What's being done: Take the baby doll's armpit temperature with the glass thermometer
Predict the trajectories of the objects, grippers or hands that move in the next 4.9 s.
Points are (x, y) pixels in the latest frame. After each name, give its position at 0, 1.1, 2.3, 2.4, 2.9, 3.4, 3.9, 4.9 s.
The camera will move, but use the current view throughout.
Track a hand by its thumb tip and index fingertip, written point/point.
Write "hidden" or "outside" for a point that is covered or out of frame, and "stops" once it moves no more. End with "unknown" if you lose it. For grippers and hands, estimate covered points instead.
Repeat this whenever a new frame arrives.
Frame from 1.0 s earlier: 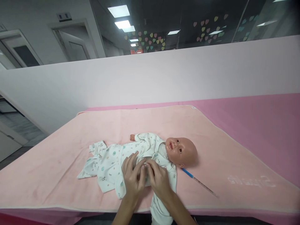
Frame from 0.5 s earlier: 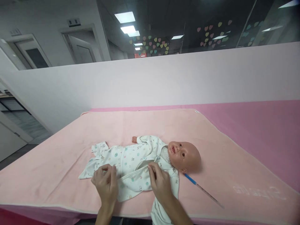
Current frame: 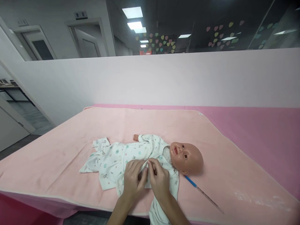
left hand: (145, 169)/(148, 163) (145, 168)/(149, 165) (145, 169)/(148, 167) (146, 170)/(148, 166) (145, 169)/(149, 165) (141, 169)/(142, 171) (146, 169)/(145, 166) (133, 174)/(136, 168)
right hand: (151, 164)/(148, 162) (151, 164)/(149, 165) (152, 165)/(148, 166) (152, 165)/(148, 165) (152, 165)/(149, 164) (152, 165)/(148, 164) (152, 165)/(148, 164) (139, 173)/(135, 171)

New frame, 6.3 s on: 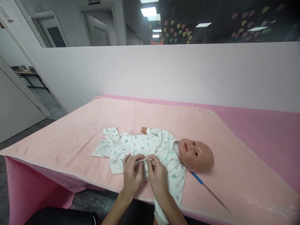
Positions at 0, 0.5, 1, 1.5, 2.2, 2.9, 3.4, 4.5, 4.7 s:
left hand: (141, 162)/(144, 159) (139, 162)/(141, 158) (145, 162)/(145, 160) (134, 165)/(131, 157) (126, 158)/(127, 151) (135, 167)/(133, 168) (130, 142)/(130, 139) (137, 135)/(139, 134) (137, 135)/(138, 135)
right hand: (150, 159)/(146, 160) (150, 159)/(147, 161) (149, 159)/(147, 162) (148, 159)/(151, 161) (148, 162)/(151, 156) (154, 161)/(157, 148) (167, 168)/(172, 152) (217, 185)/(211, 185) (208, 178)/(207, 191)

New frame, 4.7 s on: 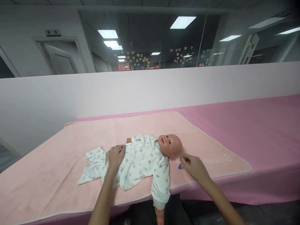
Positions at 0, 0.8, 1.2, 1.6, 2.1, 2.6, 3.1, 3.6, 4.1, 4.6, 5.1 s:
glass thermometer with blue cap: (183, 162) (189, 108) (150, 134) (158, 126) (154, 128) (155, 133) (157, 136) (158, 138) (157, 135) (165, 129) (158, 136)
right hand: (181, 157)/(184, 167) (166, 111)/(158, 124) (148, 124)/(145, 133) (148, 123)/(144, 138) (148, 128)/(152, 134) (157, 128)/(162, 132) (155, 128)/(166, 132) (156, 130)/(166, 133) (156, 128)/(165, 132) (158, 124)/(158, 125) (159, 127)/(157, 127)

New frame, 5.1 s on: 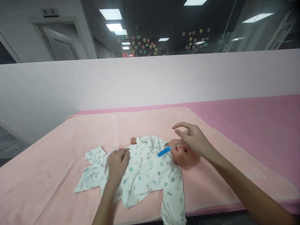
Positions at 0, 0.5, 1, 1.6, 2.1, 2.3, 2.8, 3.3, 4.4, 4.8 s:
glass thermometer with blue cap: (175, 145) (173, 147) (174, 145) (174, 153) (185, 155) (205, 163) (205, 183) (208, 185) (199, 185) (199, 185)
white patterned baby top: (146, 167) (146, 167) (146, 167) (146, 167) (146, 167) (146, 167) (146, 167) (146, 167) (150, 165) (151, 166)
left hand: (128, 152)/(130, 152) (128, 152)/(130, 151) (128, 152)/(130, 151) (128, 152)/(130, 151) (128, 152)/(130, 151) (128, 151)/(130, 151) (128, 152)/(130, 151) (128, 152)/(130, 152) (164, 156)/(166, 154) (164, 161)/(167, 160)
right hand: (175, 132)/(171, 131) (176, 134)/(172, 131) (176, 133)/(173, 132) (173, 138)/(170, 139) (189, 142)/(186, 143) (198, 150)/(208, 160) (205, 168)/(197, 167) (209, 172)/(209, 180) (167, 160)/(164, 153) (168, 162)/(165, 156)

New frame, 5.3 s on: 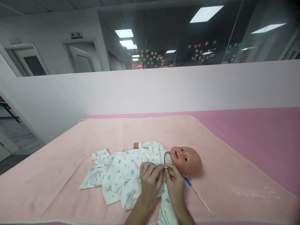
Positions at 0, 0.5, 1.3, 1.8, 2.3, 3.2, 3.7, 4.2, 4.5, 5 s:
left hand: (161, 170)/(166, 168) (162, 172)/(165, 171) (163, 174)/(166, 174) (150, 174)/(152, 169) (151, 176)/(152, 173) (151, 178)/(152, 176) (139, 179)/(140, 172) (138, 179)/(139, 174) (137, 180)/(140, 179) (137, 186)/(141, 181)
right hand: (166, 169)/(164, 167) (166, 170)/(165, 168) (169, 170)/(167, 168) (166, 174)/(164, 167) (156, 176)/(153, 168) (157, 175)/(156, 175) (159, 177)/(157, 178) (146, 182)/(142, 171) (144, 180)/(139, 178) (144, 179)/(141, 182)

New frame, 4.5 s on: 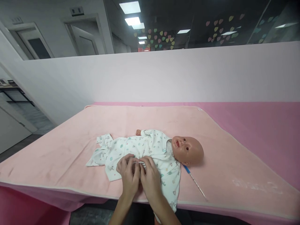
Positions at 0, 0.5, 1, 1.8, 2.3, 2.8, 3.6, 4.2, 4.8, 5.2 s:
glass thermometer with blue cap: (195, 182) (195, 182) (195, 182) (195, 182) (195, 182) (195, 182) (167, 138) (160, 131) hidden hidden
left hand: (136, 164)/(139, 162) (136, 168)/(140, 165) (139, 174)/(137, 169) (137, 167)/(139, 165) (132, 154)/(136, 148) (158, 158)/(159, 156) (149, 122)/(152, 123) (155, 132)/(155, 132) (125, 156)/(129, 160) (154, 129)/(152, 129)
right hand: (143, 164)/(138, 162) (143, 163)/(140, 165) (143, 164)/(139, 169) (144, 167)/(141, 167) (157, 174)/(153, 168) unknown

